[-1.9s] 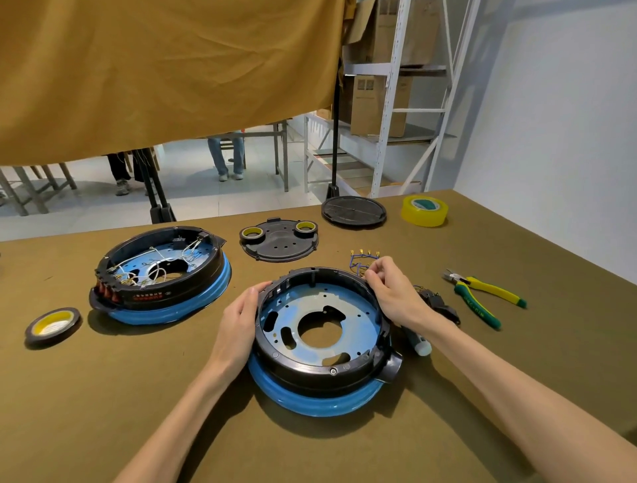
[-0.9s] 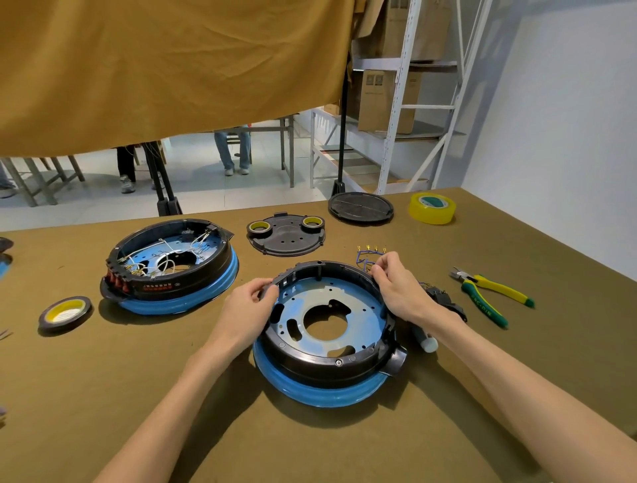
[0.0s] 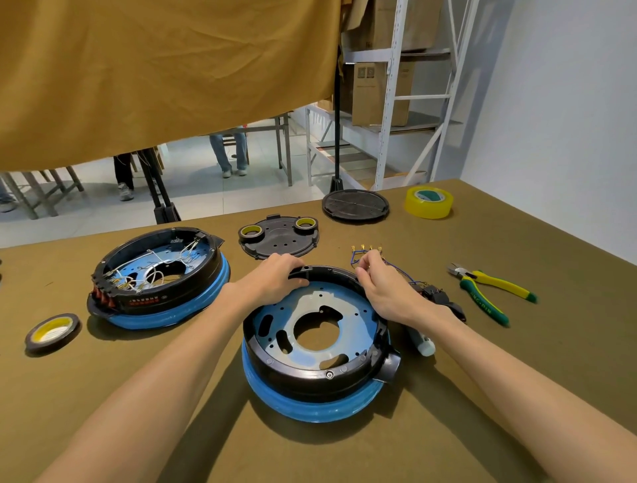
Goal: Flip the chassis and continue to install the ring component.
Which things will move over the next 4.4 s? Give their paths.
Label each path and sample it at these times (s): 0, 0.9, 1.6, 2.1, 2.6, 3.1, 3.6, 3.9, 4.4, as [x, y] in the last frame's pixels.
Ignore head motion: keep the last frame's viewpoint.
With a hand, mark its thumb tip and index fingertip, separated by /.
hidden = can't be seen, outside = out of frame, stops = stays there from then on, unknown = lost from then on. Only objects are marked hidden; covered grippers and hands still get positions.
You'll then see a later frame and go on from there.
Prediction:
blue round chassis with black ring: [317, 344] [314, 356] [324, 372] [323, 373] [323, 373] [324, 373] [321, 369] [283, 378] [281, 373]
left hand: [308, 280]/[307, 280] [338, 293]/[334, 276] [332, 294]/[309, 295] [324, 289]/[314, 292] [320, 289]/[314, 292] [319, 290]/[315, 290] [325, 302]/[320, 278] [324, 321]/[311, 328] [324, 328]/[290, 310]
right hand: [357, 266]/[360, 274] [352, 273]/[355, 280] [346, 274]/[349, 281] [338, 277]/[340, 279] [332, 282]/[327, 282] [338, 288]/[329, 276] [357, 297]/[338, 280] [342, 297]/[351, 296] [331, 305]/[345, 320]

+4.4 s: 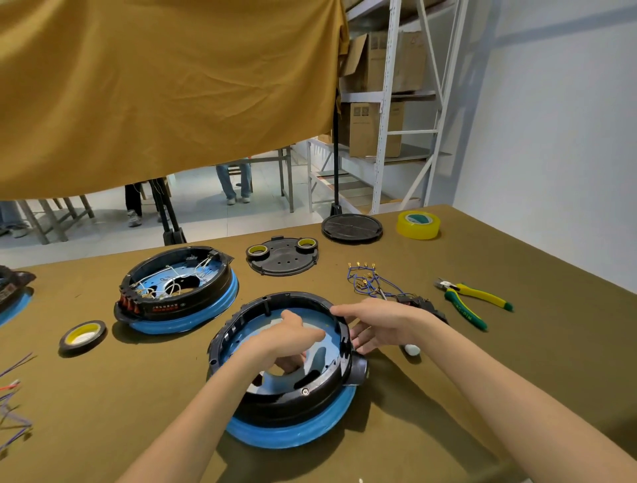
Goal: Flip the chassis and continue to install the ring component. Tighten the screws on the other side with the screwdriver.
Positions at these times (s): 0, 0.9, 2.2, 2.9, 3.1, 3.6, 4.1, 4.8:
blue round chassis with black ring: [285, 370] [325, 273] [308, 321] [330, 325] [331, 325] [335, 320] [347, 327] [348, 326]
small silver screw: hidden hidden hidden [417, 330] [422, 333] [342, 284] [290, 300] [284, 305]
left hand: [322, 329]/[292, 316] [359, 297]/[326, 236] [259, 310]/[260, 317] [281, 299]/[282, 310] [278, 296]/[284, 307] [275, 292]/[288, 318] [281, 299]/[295, 323] [282, 303]/[292, 327]
right hand: [328, 309]/[341, 324] [353, 259]/[339, 274] [403, 305]/[411, 310] [420, 332]/[422, 332] [428, 332]/[431, 334] [349, 277]/[352, 270] [292, 289]/[293, 283] [285, 304]/[282, 303]

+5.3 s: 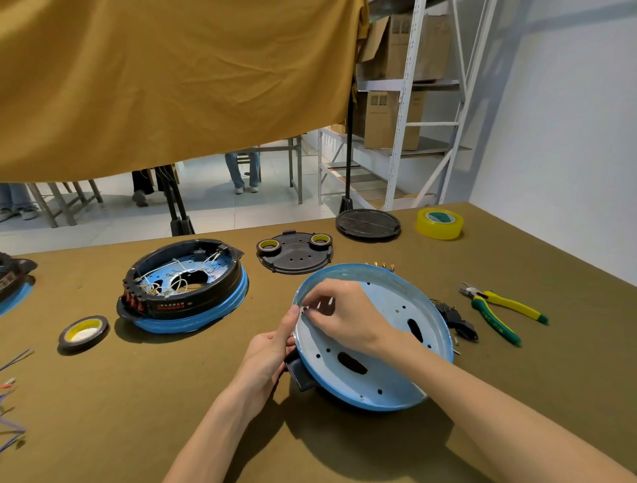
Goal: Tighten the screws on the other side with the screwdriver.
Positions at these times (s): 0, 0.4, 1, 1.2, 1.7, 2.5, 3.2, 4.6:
blue round chassis with black ring: [371, 339] [371, 338] [365, 337] [363, 339] [347, 333] [355, 337] [355, 337] [369, 344]
gray-handled screwdriver: [467, 375] [467, 375] [467, 375] [467, 375] [463, 341] [410, 318] [383, 317] [290, 255]
small silver screw: [303, 310] [302, 311] [302, 312] [300, 311] [287, 309] [292, 310] [293, 310] hidden
left hand: [298, 309]/[308, 333] [300, 309]/[307, 335] [296, 308]/[303, 323] [295, 308]/[301, 322] [280, 303]/[295, 325] [281, 303]/[300, 329] [282, 303]/[301, 331] [292, 313]/[303, 345]
right hand: [309, 309]/[300, 305] [302, 307]/[304, 307] [384, 279]/[380, 282] [431, 304]/[423, 304] [430, 329]/[442, 332] [367, 299]/[382, 301] [357, 298]/[372, 298] [292, 233]/[294, 217]

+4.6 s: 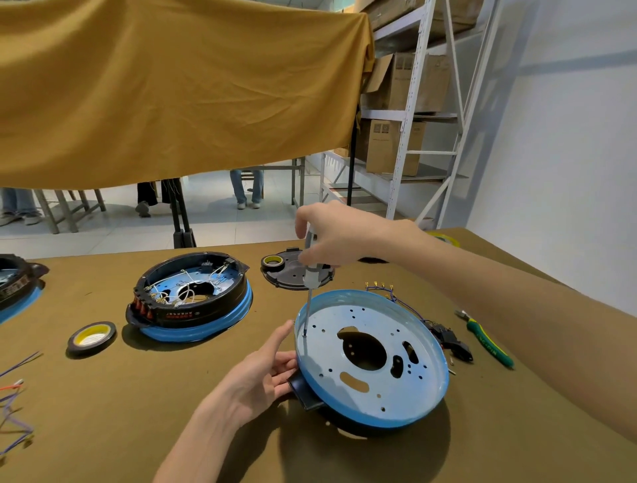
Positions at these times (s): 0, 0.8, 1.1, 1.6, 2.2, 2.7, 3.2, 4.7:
blue round chassis with black ring: [369, 359] [374, 361] [375, 359] [376, 359] [377, 359] [377, 359] [387, 357] [385, 359]
gray-handled screwdriver: [312, 269] [325, 269] [331, 266] [337, 265] [329, 269] [327, 270] [342, 253] [342, 264]
left hand: [297, 326]/[305, 358] [302, 353]/[301, 360] [306, 354]/[304, 358] [305, 353]/[301, 355] [306, 353]/[302, 358] [307, 355]/[307, 357] [317, 356]/[321, 355] [314, 351]/[324, 349]
right hand: [302, 251]/[304, 235] [334, 263]/[309, 250] [307, 240]/[328, 235] [326, 245]/[332, 226] [316, 261]/[314, 237] [302, 248]/[316, 241] [325, 228]/[332, 224] [317, 238]/[363, 247]

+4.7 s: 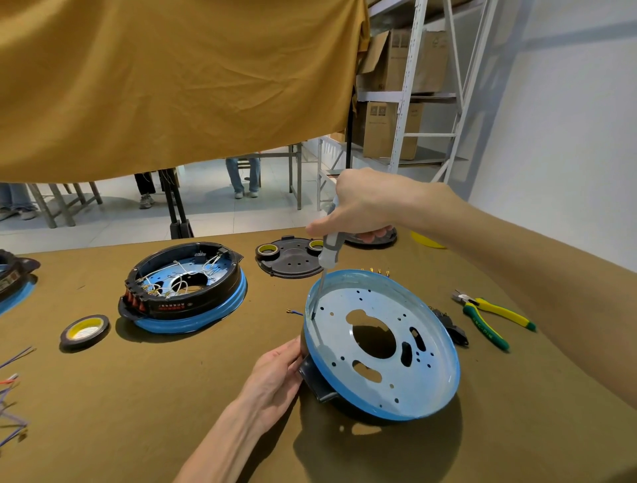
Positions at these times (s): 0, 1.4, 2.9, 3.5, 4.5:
gray-handled screwdriver: [330, 251] [317, 260] [320, 259] [326, 257] [327, 263]
left hand: [307, 340]/[317, 337] [317, 323]/[313, 338] stops
right hand: [306, 225]/[353, 233] [308, 274]/[310, 254] [311, 254]/[308, 219] [320, 248]/[316, 216] [306, 243]/[320, 221]

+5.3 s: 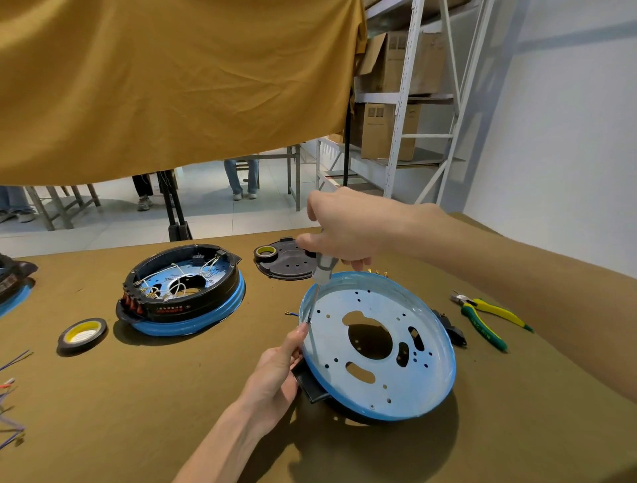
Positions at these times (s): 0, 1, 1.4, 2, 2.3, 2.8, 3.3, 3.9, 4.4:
left hand: [309, 328]/[318, 334] [308, 324]/[319, 329] [308, 324]/[319, 327] [309, 324]/[320, 330] [310, 325]/[317, 331] [312, 329]/[313, 338] [322, 342]/[311, 353] stops
right hand: [300, 240]/[313, 217] [306, 258]/[312, 221] [314, 254]/[310, 218] [304, 243]/[314, 219] [301, 244]/[310, 216] [302, 245]/[310, 218] [301, 257]/[306, 229] [308, 256]/[323, 247] [317, 276]/[321, 251]

